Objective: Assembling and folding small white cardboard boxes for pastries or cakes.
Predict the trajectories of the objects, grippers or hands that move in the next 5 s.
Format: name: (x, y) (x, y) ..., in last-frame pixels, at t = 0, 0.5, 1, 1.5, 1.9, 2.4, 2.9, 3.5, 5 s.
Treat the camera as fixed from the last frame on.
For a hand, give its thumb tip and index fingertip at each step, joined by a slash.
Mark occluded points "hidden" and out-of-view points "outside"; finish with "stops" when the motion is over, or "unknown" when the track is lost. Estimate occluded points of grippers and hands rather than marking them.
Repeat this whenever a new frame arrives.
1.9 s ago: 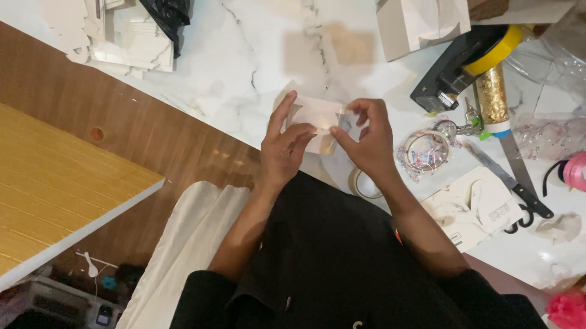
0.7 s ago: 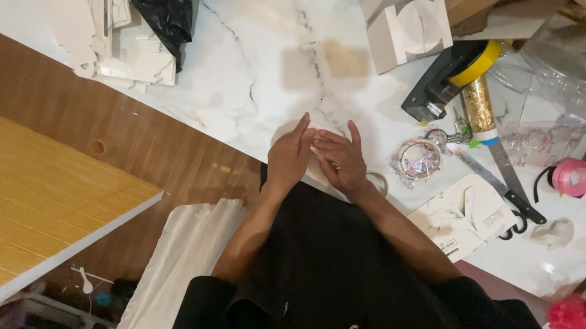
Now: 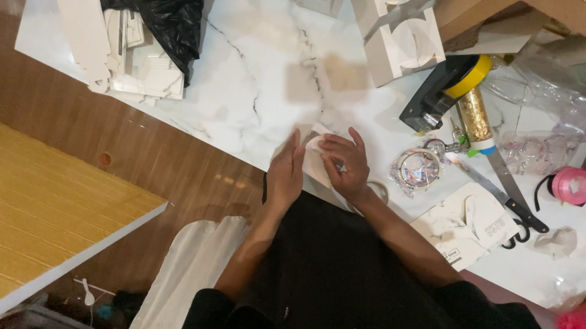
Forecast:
folded white box with clear sides: (317, 154) (318, 146) (318, 145) (330, 139) (332, 138) (336, 139) (336, 138) (342, 138) (356, 42)
left hand: (302, 149)/(297, 131) (318, 150)/(311, 149) (316, 149)/(310, 151) (321, 149)/(314, 153) (321, 149)/(314, 152) (321, 149)/(314, 153) (324, 151)/(317, 150) (326, 151)/(319, 151) (301, 50)/(284, 15)
right hand: (321, 153)/(326, 155) (334, 140)/(342, 132) (325, 130)/(328, 126) (327, 122)/(331, 123) (330, 125)/(332, 115) (349, 131)/(353, 140) (334, 123)/(340, 120) (339, 122)/(343, 122) (347, 136)/(347, 129)

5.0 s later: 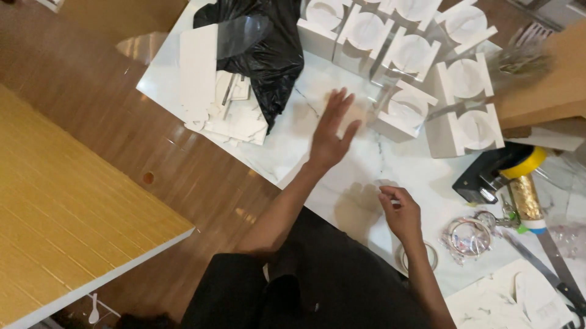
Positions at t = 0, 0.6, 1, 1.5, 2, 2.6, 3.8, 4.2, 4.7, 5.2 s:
folded white box with clear sides: (402, 111) (402, 111) (402, 111) (402, 111) (404, 59) (373, 44) (373, 44) (373, 44) hidden hidden
flat white box blank with clear plastic flaps: (199, 71) (178, 74) (173, 83) (179, 68) (183, 65) (184, 75) (160, 68) (311, 142) (330, 196) (341, 194)
left hand: (358, 120)/(351, 93) (196, 106)/(174, 104) (202, 127)/(177, 115) (192, 119)/(186, 110) (190, 113)/(192, 106) (187, 122)/(183, 120) (165, 115)/(159, 117) (293, 188)/(292, 180) (297, 182)/(298, 173) (300, 176)/(307, 174)
right hand: (381, 195)/(381, 189) (340, 155)/(352, 146) (348, 131)/(360, 114) (361, 117)/(393, 106) (360, 74)/(394, 67) (360, 60)/(389, 31) (353, 143)/(364, 127) (332, 164)/(340, 150) (339, 201)/(355, 223) (337, 214)/(341, 194)

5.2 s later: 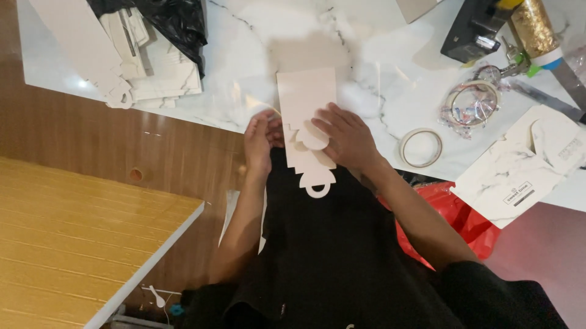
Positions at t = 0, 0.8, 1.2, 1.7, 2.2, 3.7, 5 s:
flat white box blank with clear plastic flaps: (309, 121) (310, 112) (313, 101) (308, 94) (307, 96) (287, 100) (287, 100)
left hand: (264, 118)/(271, 113) (249, 124)/(255, 134) (312, 155)/(297, 129) (323, 135)/(298, 109) (298, 140)/(264, 116) (276, 155)/(264, 146) (320, 185)/(292, 133)
right hand: (317, 144)/(313, 121) (296, 152)/(290, 119) (320, 121)/(317, 111) (346, 102)/(344, 85) (326, 118)/(328, 97) (291, 158)/(281, 137) (314, 146)/(308, 129)

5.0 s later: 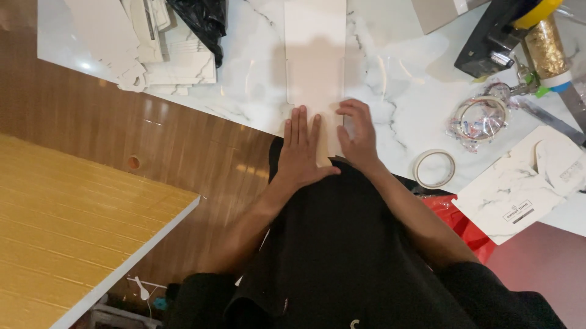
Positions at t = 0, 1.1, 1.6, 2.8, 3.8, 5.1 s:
flat white box blank with clear plastic flaps: (315, 80) (316, 79) (316, 81) (319, 95) (319, 81) (310, 105)
left hand: (340, 171)/(316, 115) (347, 155)/(328, 114) (346, 152)/(329, 114) (312, 158)/(304, 154) (314, 136)/(315, 126) (221, 139)/(240, 125)
right hand: (339, 129)/(336, 111) (337, 131)/(344, 124) (338, 134)/(340, 114) (348, 161)/(340, 145) (330, 136)/(331, 127) (320, 149)/(312, 117)

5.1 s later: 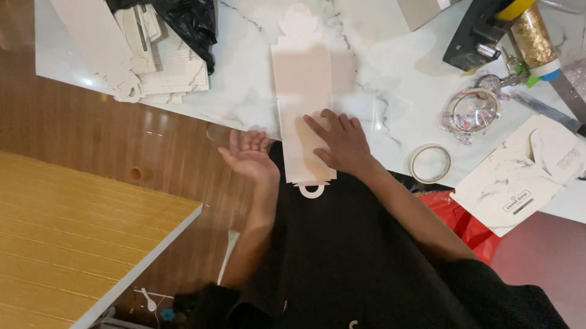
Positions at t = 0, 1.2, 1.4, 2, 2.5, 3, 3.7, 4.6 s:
flat white box blank with clear plastic flaps: (305, 110) (306, 114) (308, 112) (311, 100) (326, 99) (328, 102) (326, 105) (325, 94)
left hand: (218, 146)/(237, 132) (318, 147)/(299, 115) (317, 139)/(296, 112) (316, 126)/(284, 102) (324, 123)/(303, 100) (324, 125)/(306, 101) (321, 125)/(306, 102) (287, 119)/(293, 105)
right hand: (317, 152)/(307, 121) (380, 123)/(390, 101) (370, 122)/(397, 93) (356, 108)/(394, 92) (367, 115)/(372, 113) (348, 120)/(356, 103) (328, 129)/(337, 92) (371, 106)/(365, 89)

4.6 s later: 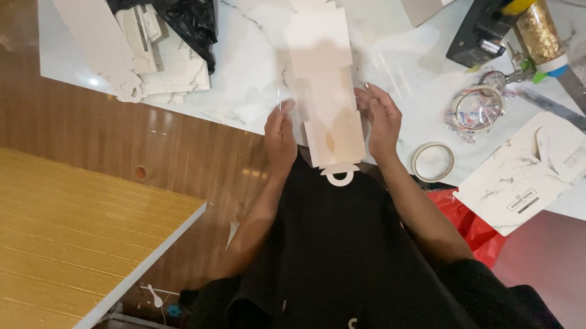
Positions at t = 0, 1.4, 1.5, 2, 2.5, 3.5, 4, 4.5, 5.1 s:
flat white box blank with clear plastic flaps: (326, 90) (333, 115) (332, 115) (334, 116) (327, 118) (327, 116) (329, 115) (329, 116) (340, 114)
left hand: (289, 115)/(294, 101) (286, 102)/(290, 113) (283, 106)/(287, 115) (280, 111)/(280, 100) (283, 101)/(287, 58) (285, 117)/(290, 70) (287, 116)/(287, 82) (283, 105)/(250, 80) (277, 111)/(267, 92)
right hand: (373, 101)/(366, 84) (296, 123)/(305, 109) (299, 123)/(305, 112) (305, 125)/(308, 123) (315, 116)/(317, 85) (318, 113)/(317, 81) (318, 111)/(313, 93) (300, 123)/(311, 89) (307, 123)/(296, 91)

